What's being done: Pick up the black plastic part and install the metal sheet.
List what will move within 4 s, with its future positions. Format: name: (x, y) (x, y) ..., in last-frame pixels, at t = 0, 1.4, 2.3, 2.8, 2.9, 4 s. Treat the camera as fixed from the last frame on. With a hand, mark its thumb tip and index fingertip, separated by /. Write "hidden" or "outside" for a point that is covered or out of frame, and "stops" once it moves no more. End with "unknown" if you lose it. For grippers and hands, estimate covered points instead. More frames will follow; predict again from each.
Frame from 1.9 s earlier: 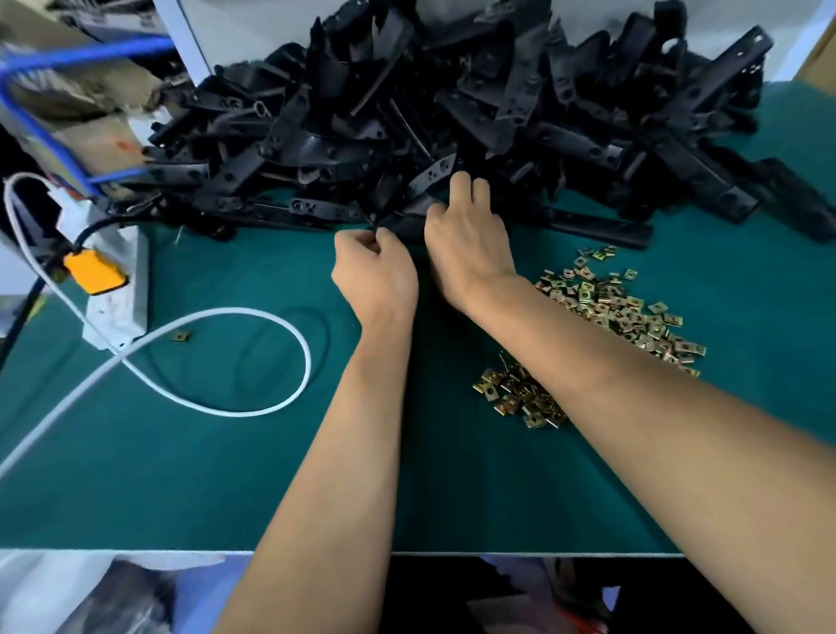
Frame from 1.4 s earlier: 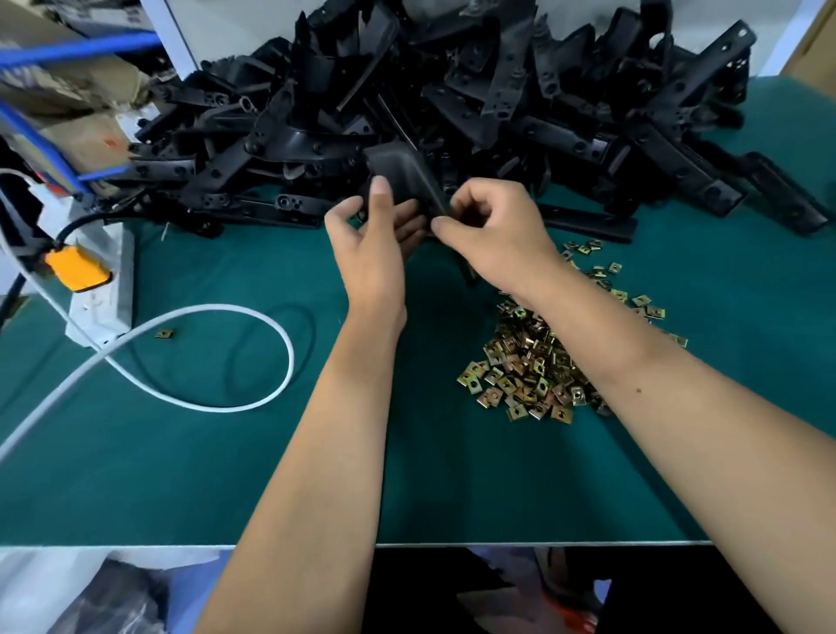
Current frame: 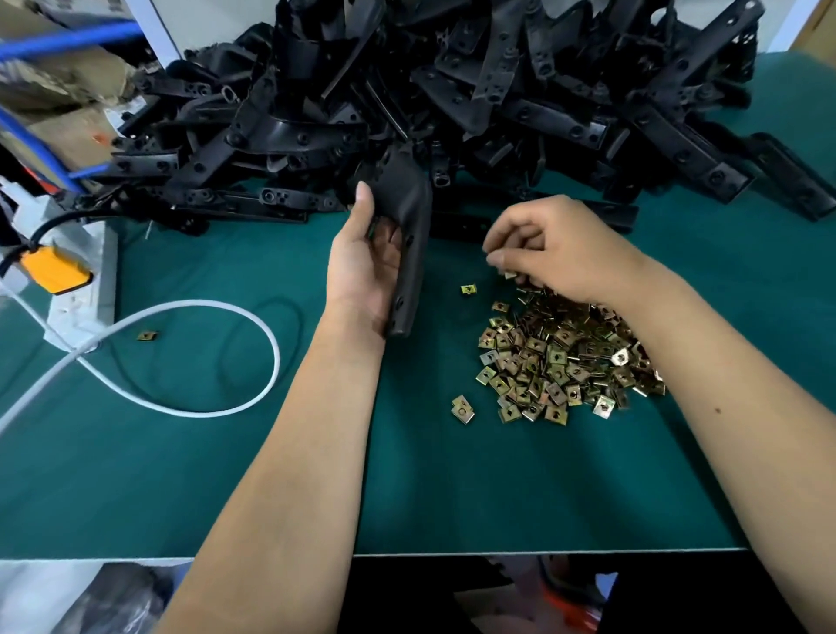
black plastic bracket: (408, 216) (460, 238) (459, 234) (460, 235) (460, 234) (455, 260)
brass metal clip: (507, 272) (492, 229) (492, 233) (485, 237) (484, 237) (468, 256)
left hand: (370, 186)/(406, 197) (503, 277)/(461, 194) (498, 263)/(455, 183) (492, 260)/(450, 189) (492, 258)/(450, 191) (466, 207)/(443, 191)
right hand: (490, 263)/(488, 257) (497, 224)/(496, 212) (495, 226)/(496, 216) (497, 221)/(484, 222) (500, 220)/(484, 221) (497, 231)/(490, 219)

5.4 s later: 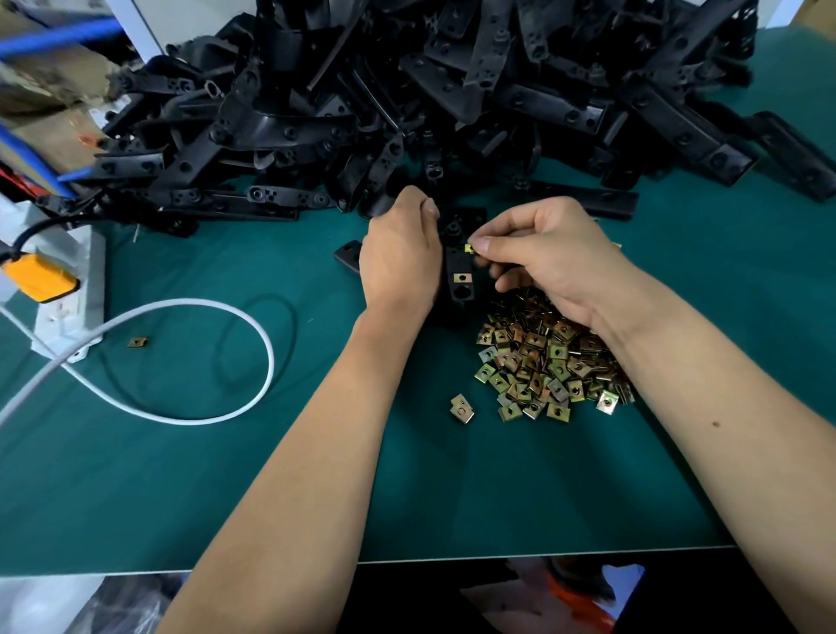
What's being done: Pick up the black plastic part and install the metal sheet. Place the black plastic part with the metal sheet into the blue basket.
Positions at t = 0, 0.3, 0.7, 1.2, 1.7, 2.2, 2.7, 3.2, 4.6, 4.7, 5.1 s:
black plastic bracket: (452, 268) (458, 277) (465, 271) (489, 253) (473, 250) (787, 220) outside outside hidden hidden hidden
black plastic bracket: hidden hidden hidden hidden hidden hidden hidden hidden (374, 184) (377, 131) (356, 207)
brass metal clip: (462, 277) (466, 287) (475, 282) (526, 235) (520, 226) outside outside outside hidden hidden hidden
brass metal clip: (469, 248) (466, 257) (463, 249) (496, 213) (486, 211) outside outside outside hidden hidden hidden
left hand: (419, 200)/(426, 214) (441, 201)/(445, 214) (430, 190)/(431, 203) (452, 234)/(448, 237) (426, 222)/(417, 247) (703, 78)/(675, 155) outside outside (314, 200)/(320, 219) (317, 179)/(338, 205) (285, 169)/(334, 171)
right hand: (476, 252)/(472, 248) (471, 258)/(475, 231) (470, 246)/(475, 227) (519, 194)/(508, 205) (485, 237)/(490, 209) (790, 201)/(811, 164) outside outside (395, 214)/(400, 186) (383, 179)/(401, 182) (403, 357)/(423, 314)

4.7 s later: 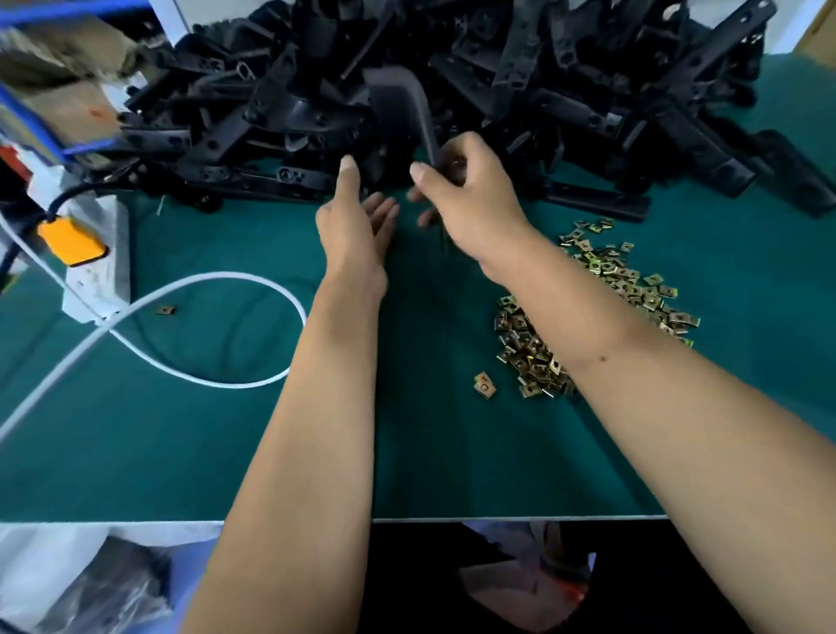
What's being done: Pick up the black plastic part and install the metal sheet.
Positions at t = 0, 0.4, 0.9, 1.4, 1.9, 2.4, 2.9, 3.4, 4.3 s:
black plastic bracket: (415, 120) (386, 193) (426, 231) (451, 213) (462, 218) (467, 241) (471, 235) (472, 249) (483, 257)
brass metal clip: hidden hidden hidden (521, 241) (522, 218) (517, 246) (524, 237) (521, 236) (544, 223)
left hand: (352, 163)/(367, 190) (323, 152)/(367, 157) (421, 208)/(416, 195) (438, 191)/(431, 185) (514, 217)/(493, 175) (510, 258)/(508, 240) (505, 237)/(500, 222) (469, 247)/(453, 212) (446, 246)/(440, 186)
right hand: (417, 166)/(433, 171) (433, 334)/(449, 296) (484, 304)/(494, 290) (523, 225)/(523, 219) (526, 222)/(529, 212) (521, 254)/(522, 243) (547, 220)/(545, 205) (520, 237)/(523, 233) (545, 224)/(539, 211)

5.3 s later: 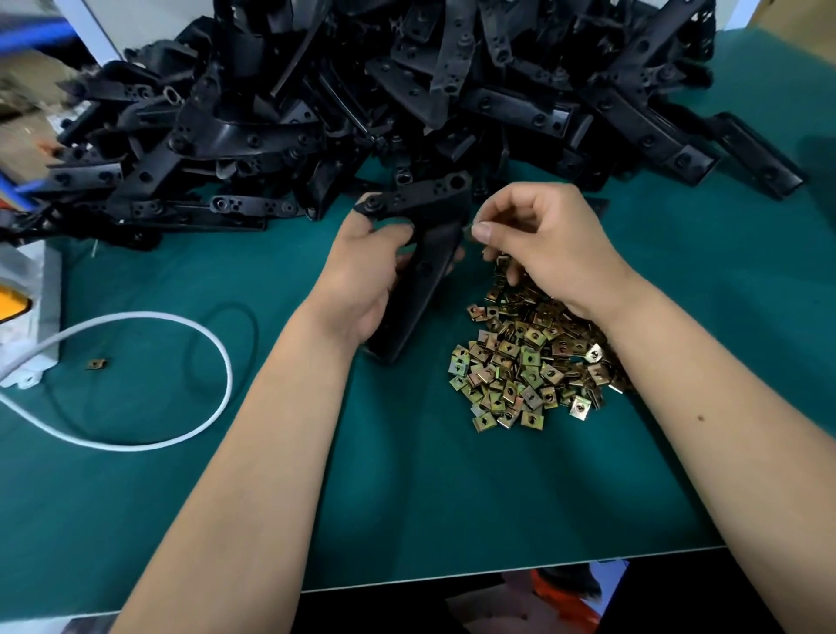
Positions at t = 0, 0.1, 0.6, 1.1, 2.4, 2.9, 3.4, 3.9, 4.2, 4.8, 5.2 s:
black plastic bracket: (428, 246) (433, 254) (433, 277) (349, 183) (419, 263) (430, 268) (374, 253) (409, 270) (434, 275) (439, 273) (439, 272)
brass metal clip: (474, 231) (467, 234) (461, 223) (462, 223) (442, 253) (439, 265) (381, 238) (417, 260) (444, 275) stops
brass metal clip: hidden hidden hidden hidden hidden hidden hidden (448, 279) (447, 220) (436, 230) (442, 228)
left hand: (411, 235)/(413, 212) (423, 241)/(421, 223) (439, 218)/(449, 229) (335, 168)/(332, 170) (400, 177)/(384, 201) (401, 175)/(384, 195) (314, 168)/(325, 197) (362, 180)/(389, 197) (402, 186)/(424, 204) (407, 185)/(420, 209) (404, 183)/(418, 207)
right hand: (476, 230)/(477, 232) (473, 233)/(471, 233) (471, 220)/(470, 226) (471, 217)/(464, 213) (446, 251)/(442, 235) (445, 262)/(436, 223) (437, 261)/(426, 254) (447, 264)/(456, 268) (458, 209)/(446, 223) (446, 217)/(438, 222) (451, 216)/(447, 222)

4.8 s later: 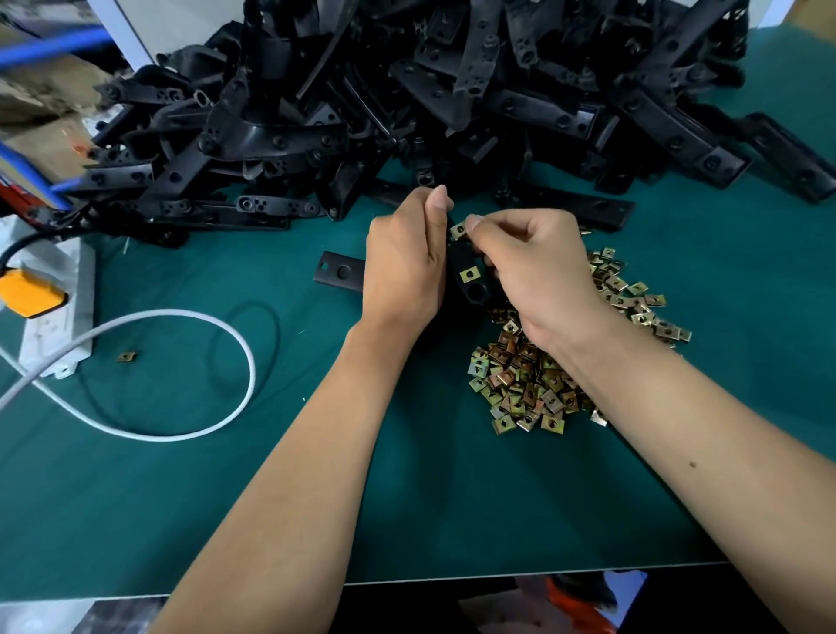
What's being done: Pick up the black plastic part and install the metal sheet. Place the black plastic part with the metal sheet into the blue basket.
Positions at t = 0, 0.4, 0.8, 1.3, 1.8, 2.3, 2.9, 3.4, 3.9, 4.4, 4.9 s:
black plastic bracket: (460, 275) (460, 273) (464, 280) (459, 275) (566, 239) outside outside hidden hidden hidden hidden
brass metal clip: (470, 275) (471, 273) (475, 276) (468, 271) hidden hidden outside hidden hidden hidden hidden
brass metal clip: (458, 231) (464, 230) (459, 238) (449, 236) hidden hidden outside hidden hidden hidden hidden
left hand: (430, 187)/(442, 210) (428, 184)/(440, 208) (444, 182)/(442, 206) (432, 178)/(425, 219) (573, 130)/(533, 190) outside outside outside (472, 208)/(492, 196) (318, 230)/(325, 216) (328, 225)/(325, 219)
right hand: (469, 218)/(461, 223) (473, 217)/(469, 224) (465, 224)/(460, 234) (466, 221)/(486, 267) (574, 242)/(556, 211) outside outside outside (530, 276)/(535, 277) (374, 241)/(368, 192) (397, 211)/(418, 200)

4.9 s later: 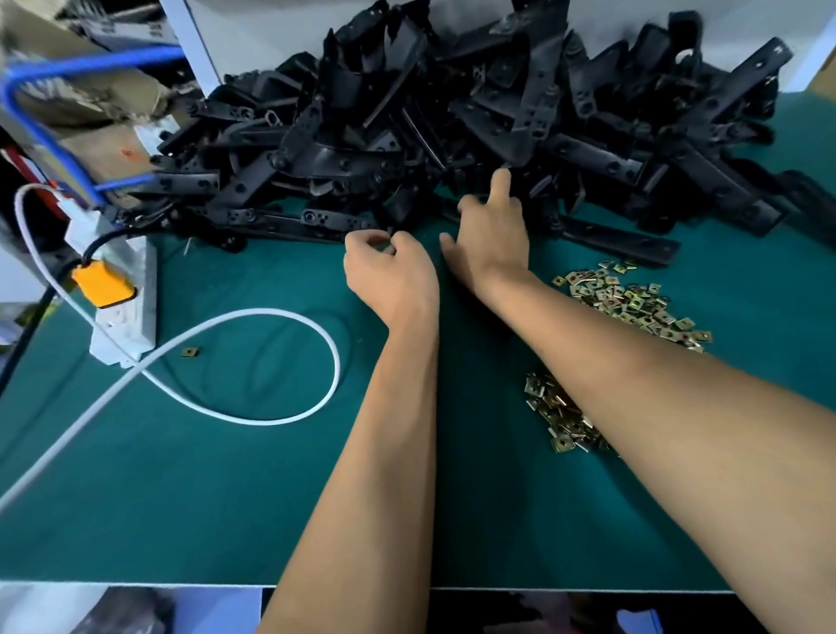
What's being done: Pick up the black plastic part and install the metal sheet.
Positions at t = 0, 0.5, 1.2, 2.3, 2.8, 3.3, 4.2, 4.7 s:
black plastic bracket: hidden hidden (470, 186) (462, 222) (466, 228) (469, 228) (456, 231) (469, 224)
brass metal clip: hidden hidden hidden hidden hidden hidden (555, 282) (560, 241)
left hand: (390, 242)/(388, 237) (477, 240)/(464, 215) (495, 254)/(501, 205) (495, 219)/(490, 217) (495, 222)/(491, 219) (522, 224)/(509, 220) (507, 218)/(491, 223) (521, 226)/(512, 231)
right hand: (449, 234)/(469, 226) (518, 220)/(528, 228) (506, 203)/(518, 196) (532, 298)/(557, 262) (535, 298)/(541, 297) (563, 286)/(579, 289) (554, 275)/(562, 272) (569, 246)/(567, 246)

